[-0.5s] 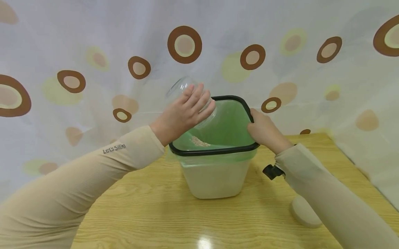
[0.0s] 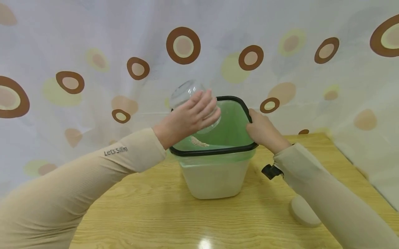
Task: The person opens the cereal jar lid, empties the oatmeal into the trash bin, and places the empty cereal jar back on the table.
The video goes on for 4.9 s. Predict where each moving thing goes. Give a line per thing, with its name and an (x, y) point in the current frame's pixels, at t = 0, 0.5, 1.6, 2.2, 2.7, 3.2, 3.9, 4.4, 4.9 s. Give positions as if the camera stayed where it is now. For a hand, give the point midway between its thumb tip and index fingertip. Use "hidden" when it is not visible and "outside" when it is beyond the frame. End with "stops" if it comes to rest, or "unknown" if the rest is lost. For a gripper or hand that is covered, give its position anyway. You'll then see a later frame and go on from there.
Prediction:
clear plastic cereal jar: (189, 102) (188, 101) (191, 107) (181, 99) (184, 99) (188, 99) (181, 93) (178, 95) (175, 98)

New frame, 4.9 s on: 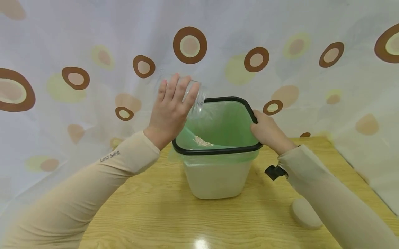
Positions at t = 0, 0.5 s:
clear plastic cereal jar: (183, 97) (171, 106)
left hand: (194, 93) (181, 103)

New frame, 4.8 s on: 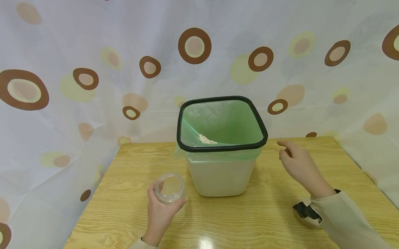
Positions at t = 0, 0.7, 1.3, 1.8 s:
clear plastic cereal jar: (170, 192) (176, 200) (180, 204) (182, 205)
left hand: (177, 187) (183, 195) (186, 199) (188, 200)
right hand: (280, 143) (279, 152) (279, 155) (279, 157)

